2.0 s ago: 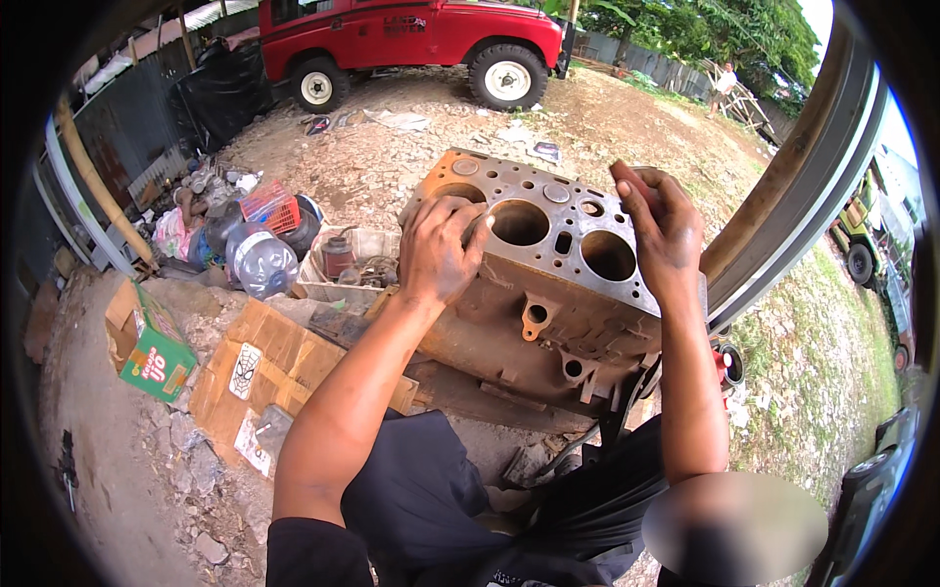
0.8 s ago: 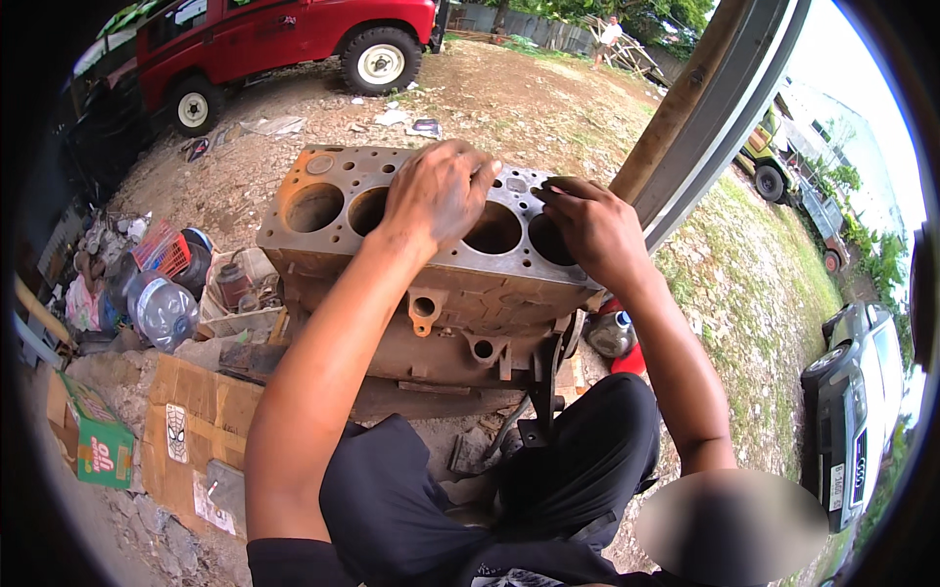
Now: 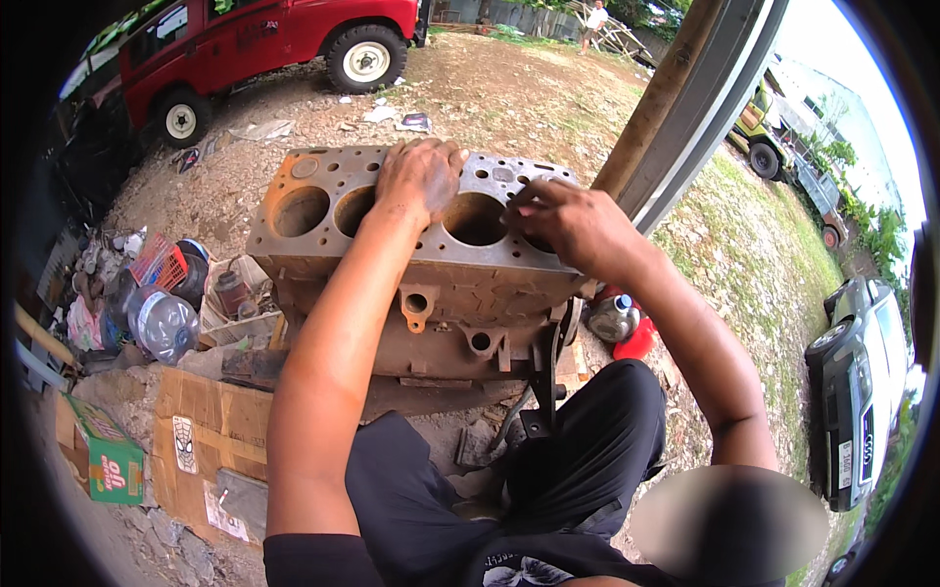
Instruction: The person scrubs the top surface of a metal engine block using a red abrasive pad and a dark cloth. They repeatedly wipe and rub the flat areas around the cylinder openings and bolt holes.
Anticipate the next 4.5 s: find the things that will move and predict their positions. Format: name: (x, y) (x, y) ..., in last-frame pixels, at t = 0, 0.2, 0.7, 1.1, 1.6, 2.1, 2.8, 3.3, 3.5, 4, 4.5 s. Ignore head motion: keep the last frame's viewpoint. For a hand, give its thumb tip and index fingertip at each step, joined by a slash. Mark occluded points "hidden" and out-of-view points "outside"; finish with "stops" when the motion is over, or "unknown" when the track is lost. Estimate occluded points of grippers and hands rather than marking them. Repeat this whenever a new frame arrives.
red abrasive pad: (517, 214) (514, 236) (602, 233) (589, 211) (580, 225) (577, 190) (562, 187) (557, 184) (549, 184) (509, 171) (506, 179)
right hand: (540, 227)/(521, 220) (547, 244)/(516, 237) (602, 251)/(597, 239) (595, 233)/(588, 226) (585, 232)/(576, 221) (578, 203)/(569, 191) (566, 197)/(556, 189) (560, 195)/(561, 197) (558, 197)/(556, 198) (526, 189)/(524, 184) (514, 194)/(516, 193)

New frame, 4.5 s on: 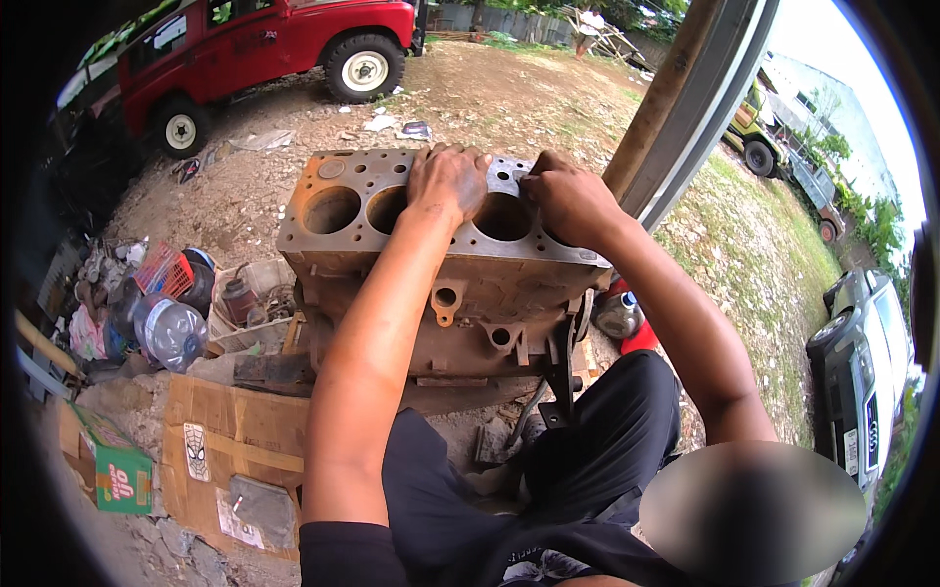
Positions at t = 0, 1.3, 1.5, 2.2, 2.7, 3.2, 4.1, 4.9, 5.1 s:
red abrasive pad: (527, 181) (523, 161) (512, 174) (514, 166) (491, 153) (459, 163) (450, 156) (445, 156) (458, 160)
left hand: (486, 151)/(473, 155) (441, 142)/(434, 147) (408, 158)/(397, 159) (379, 159)/(371, 160) (379, 159)/(371, 162) (376, 158)/(368, 161) (381, 159)/(372, 164) stops
right hand: (536, 194)/(536, 194) (532, 181)/(525, 177) (528, 180)/(522, 176) (520, 179)/(506, 169) (502, 166)/(495, 164) (477, 173)/(461, 167) (468, 170)/(464, 164) (470, 169)/(452, 161) (478, 171)/(452, 164)

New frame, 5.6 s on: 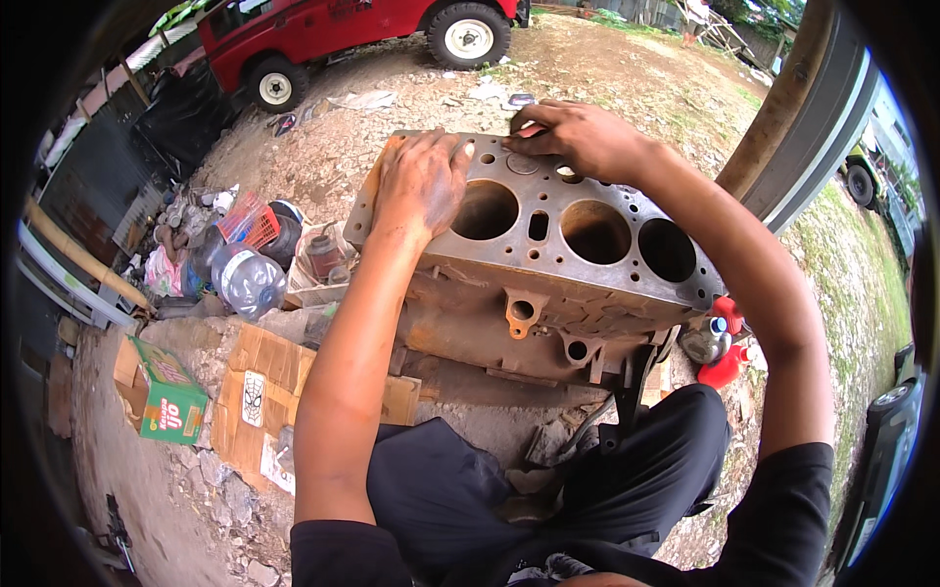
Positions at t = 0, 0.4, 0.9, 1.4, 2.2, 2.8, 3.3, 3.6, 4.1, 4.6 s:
red abrasive pad: (529, 132) (529, 132) (518, 135) (513, 125) (437, 141) (417, 140) (411, 152) (403, 151) (407, 147) (398, 152)
left hand: (465, 146)/(453, 139) (462, 143)/(454, 138) (459, 146)/(448, 137) (461, 143)/(451, 139) (369, 152)/(372, 173) (378, 152)/(380, 169) (371, 152)/(372, 172) stops
right hand: (557, 158)/(518, 146) (560, 162)/(513, 144) (540, 145)/(518, 148) (539, 138)/(507, 136) (449, 161)/(433, 152) (435, 153)/(426, 151) (423, 157)/(420, 160) (424, 161)/(416, 160) (408, 152)/(414, 145) (407, 152)/(413, 149)

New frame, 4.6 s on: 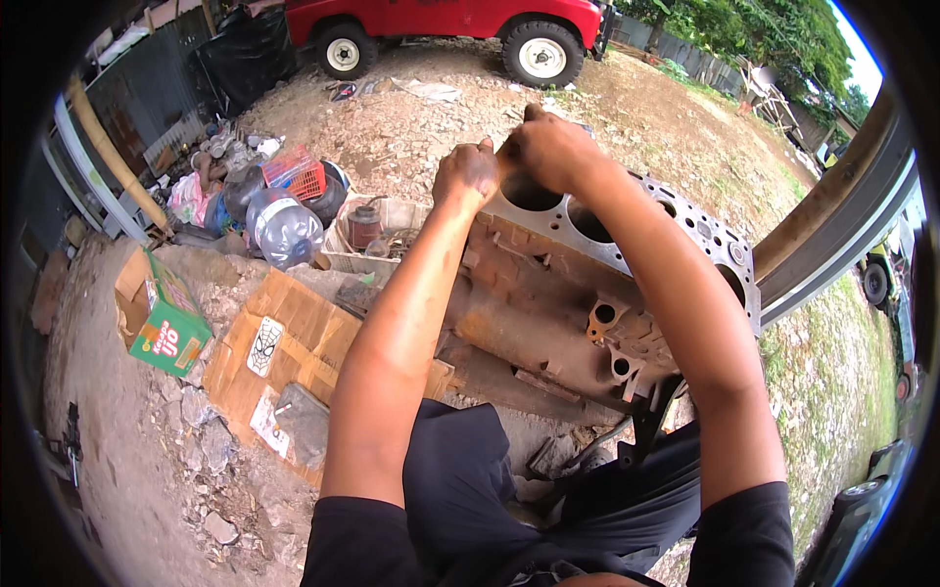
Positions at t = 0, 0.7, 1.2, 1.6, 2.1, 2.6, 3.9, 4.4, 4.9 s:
left hand: (491, 140)/(478, 160) (489, 137)/(482, 155) (484, 137)/(470, 155) (470, 135)/(457, 159) (481, 133)/(464, 161) (479, 133)/(461, 159) (484, 139)/(477, 165) (485, 138)/(484, 165) (474, 142)/(477, 163)
right hand: (526, 147)/(527, 146) (534, 147)/(533, 146) (527, 153)/(531, 153) (521, 146)/(522, 146) (537, 137)/(538, 136) (569, 112)/(563, 99) (532, 146)/(530, 146) (533, 140)/(535, 139) (519, 144)/(520, 144)

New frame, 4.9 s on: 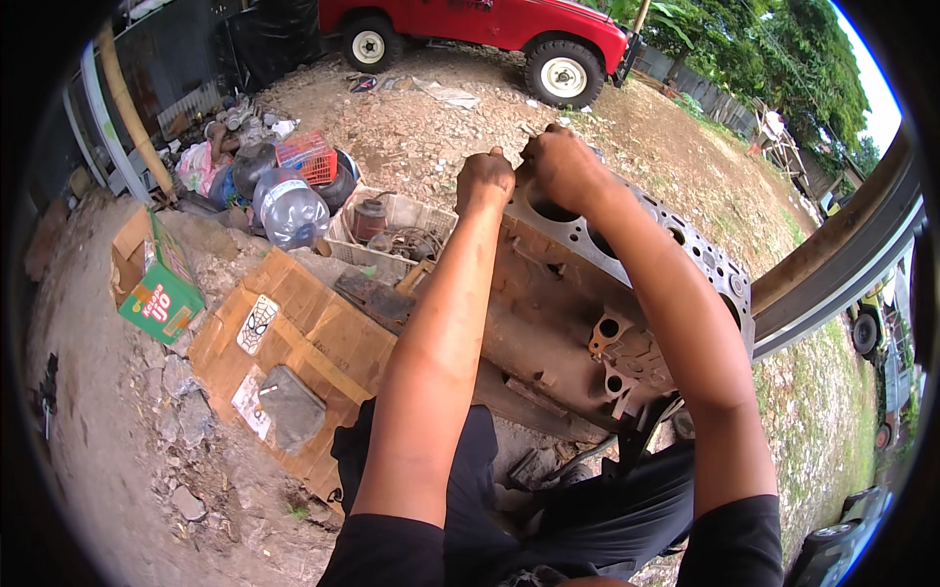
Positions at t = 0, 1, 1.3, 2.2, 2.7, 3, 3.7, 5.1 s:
red abrasive pad: hidden hidden (551, 152) (606, 230) (436, 163) (468, 170) (482, 173) (472, 207)
left hand: (498, 147)/(497, 167) (477, 160)/(476, 144) (472, 144)/(485, 138) (599, 231)/(585, 190) (437, 156)/(416, 142) (486, 174)/(474, 164) (503, 179)/(489, 170) (499, 203)/(460, 210)
right hand: (542, 154)/(543, 155) (551, 164)/(548, 161) (559, 185)/(550, 157) (621, 237)/(602, 204) (701, 219)/(695, 185) (787, 240)/(783, 201) (806, 268)/(812, 258) (713, 256)/(715, 245)

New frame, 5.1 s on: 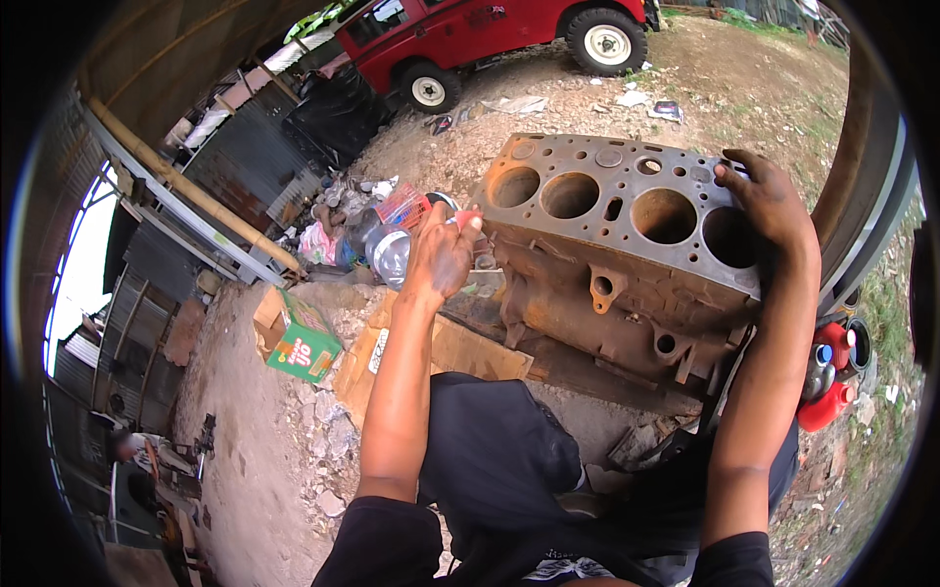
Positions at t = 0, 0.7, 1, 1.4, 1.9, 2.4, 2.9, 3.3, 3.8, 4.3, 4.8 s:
red abrasive pad: (464, 220) (462, 201) (471, 198) (479, 201) (467, 207) (489, 208) (469, 196) (470, 192) (472, 189) (473, 182) (484, 186)
left hand: (476, 210)/(464, 225) (476, 207)/(463, 206) (486, 208)/(469, 216) (491, 211)/(478, 214) (484, 210)/(470, 204) (498, 206)/(484, 216) (482, 196)/(464, 202) (481, 192)/(466, 200) (486, 195)/(471, 188) (482, 187)/(464, 183) (492, 188)/(474, 184)

